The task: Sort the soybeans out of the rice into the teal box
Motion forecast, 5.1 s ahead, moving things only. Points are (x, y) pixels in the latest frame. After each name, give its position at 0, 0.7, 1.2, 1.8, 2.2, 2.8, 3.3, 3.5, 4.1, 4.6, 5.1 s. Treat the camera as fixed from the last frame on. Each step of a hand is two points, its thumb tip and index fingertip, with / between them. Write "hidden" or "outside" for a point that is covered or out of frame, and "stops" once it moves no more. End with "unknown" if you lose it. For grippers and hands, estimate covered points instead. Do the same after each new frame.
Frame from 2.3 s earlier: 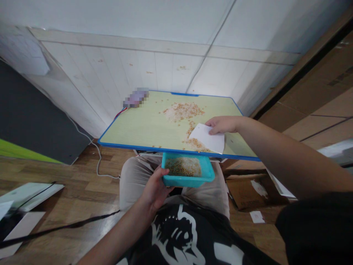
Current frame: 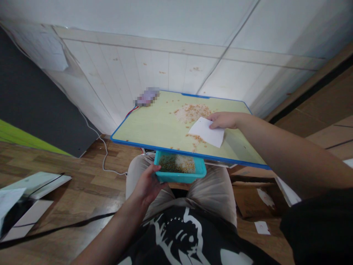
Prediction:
teal plastic box: (179, 167) (182, 167) (182, 167) (176, 167) (163, 166) (160, 164) (172, 165) (177, 167) (180, 167) stops
white card: (207, 132) (203, 139) (200, 143) (193, 127) (141, 124) (151, 136) (177, 143) (183, 124) (196, 130) (190, 139) (187, 132)
left hand: (162, 167)/(165, 162) (165, 167)/(168, 161) (165, 167)/(167, 163) (158, 168)/(161, 162) (146, 171)/(149, 166) (140, 169)/(143, 164) (153, 167)/(157, 162) (160, 168)/(163, 161) (162, 167)/(165, 162) stops
right hand: (208, 133)/(204, 131) (206, 140)/(200, 138) (204, 144)/(200, 141) (200, 127)/(197, 125) (150, 115)/(145, 119) (160, 126)/(154, 131) (185, 134)/(179, 139) (194, 121)/(191, 121) (199, 127)/(196, 127) (191, 137)/(188, 135) (191, 130)/(187, 128)

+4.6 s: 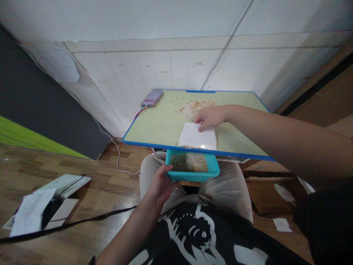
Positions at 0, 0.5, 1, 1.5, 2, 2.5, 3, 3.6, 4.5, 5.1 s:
teal plastic box: (191, 166) (191, 166) (172, 162) (170, 162) (182, 165) (187, 166) (195, 171) (192, 171) stops
white card: (198, 136) (194, 129) (171, 125) (170, 132) (187, 133) (193, 130) (238, 123) (232, 127) (240, 98) (236, 106)
left hand: (173, 167)/(176, 161) (174, 166)/(176, 160) (155, 165)/(157, 161) (153, 166)/(155, 162) (165, 168)/(167, 160) (169, 170)/(170, 162) (178, 175)/(178, 166) (174, 173)/(176, 167) (177, 167)/(178, 163) (174, 167)/(174, 161)
right hand: (199, 134)/(196, 133) (198, 127)/(194, 126) (175, 120)/(169, 118) (172, 125)/(163, 124) (192, 127)/(188, 127) (201, 128)/(198, 126) (241, 127)/(239, 123) (239, 132)/(235, 122) (250, 99)/(244, 97) (241, 104)/(234, 103)

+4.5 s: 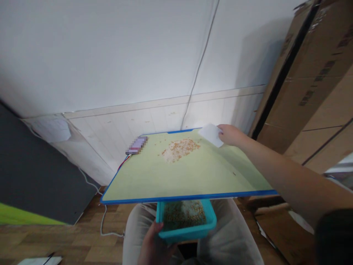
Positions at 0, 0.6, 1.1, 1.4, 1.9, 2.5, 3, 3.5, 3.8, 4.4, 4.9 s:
white card: (212, 135) (212, 140) (208, 147) (205, 151) (199, 159) (194, 168) (193, 174) (191, 179) (191, 179) (190, 179) (193, 173)
right hand: (219, 135)/(215, 133) (216, 138)/(210, 137) (211, 146)/(205, 145) (207, 151)/(202, 150) (202, 159)/(195, 157) (198, 166)/(191, 166) (198, 170)/(189, 171) (196, 175)/(187, 176) (196, 175)/(188, 176) (196, 175)/(189, 175) (199, 169)/(193, 168)

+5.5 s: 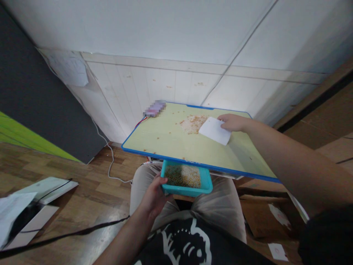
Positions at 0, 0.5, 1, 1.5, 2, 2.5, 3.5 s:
teal plastic box: (186, 177) (184, 178) (185, 178) (184, 178) (183, 178) (177, 177) (149, 172)
white card: (215, 131) (204, 137) (199, 147) (199, 151) (197, 135) (190, 147) (174, 131)
left hand: (168, 180)/(168, 172) (167, 179)/(168, 171) (167, 180)/(168, 171) (167, 180)/(168, 171) (165, 181)/(166, 170) (159, 181)/(160, 174) (131, 180)/(131, 176)
right hand: (222, 129)/(216, 128) (209, 136)/(201, 136) (204, 144)/(197, 143) (207, 147)/(201, 146) (205, 133)/(197, 131) (197, 143)/(190, 143) (182, 126)/(175, 126)

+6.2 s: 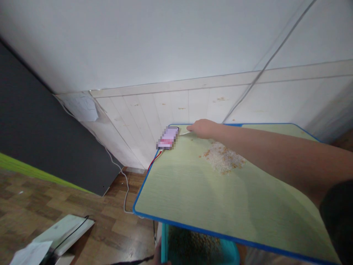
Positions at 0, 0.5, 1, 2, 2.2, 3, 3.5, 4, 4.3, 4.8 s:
teal plastic box: hidden hidden (183, 246) (191, 250) (199, 253) (202, 252) (200, 252) (180, 249) (177, 248) (182, 248)
white card: (185, 131) (188, 136) (180, 148) hidden hidden (200, 154) (203, 158) (171, 166) (139, 189) (178, 200)
right hand: (197, 133)/(192, 134) (199, 132)/(192, 133) (193, 142)/(186, 145) unknown

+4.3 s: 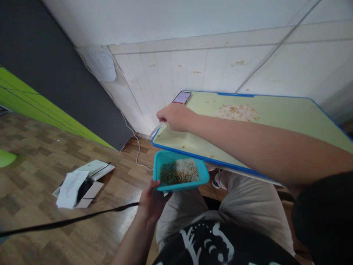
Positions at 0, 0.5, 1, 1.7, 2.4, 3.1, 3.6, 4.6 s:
teal plastic box: (180, 171) (184, 170) (194, 172) (209, 177) (210, 177) (209, 177) (200, 173) (199, 172)
white card: (156, 130) (185, 141) (208, 136) (246, 131) (237, 148) (236, 136) (220, 110) (206, 132)
left hand: (161, 180)/(162, 174) (164, 180)/(164, 172) (175, 177)/(175, 172) (189, 178)/(189, 169) (191, 177)/(191, 167) (190, 177)/(190, 168) (182, 175)/(182, 168) (181, 174)/(181, 167)
right hand: (167, 120)/(162, 124) (197, 132)/(191, 137) (222, 126)/(214, 129) (258, 128)/(247, 126) (247, 144)/(240, 143) (246, 133)/(236, 130) (226, 107)/(219, 103) (221, 129)/(216, 131)

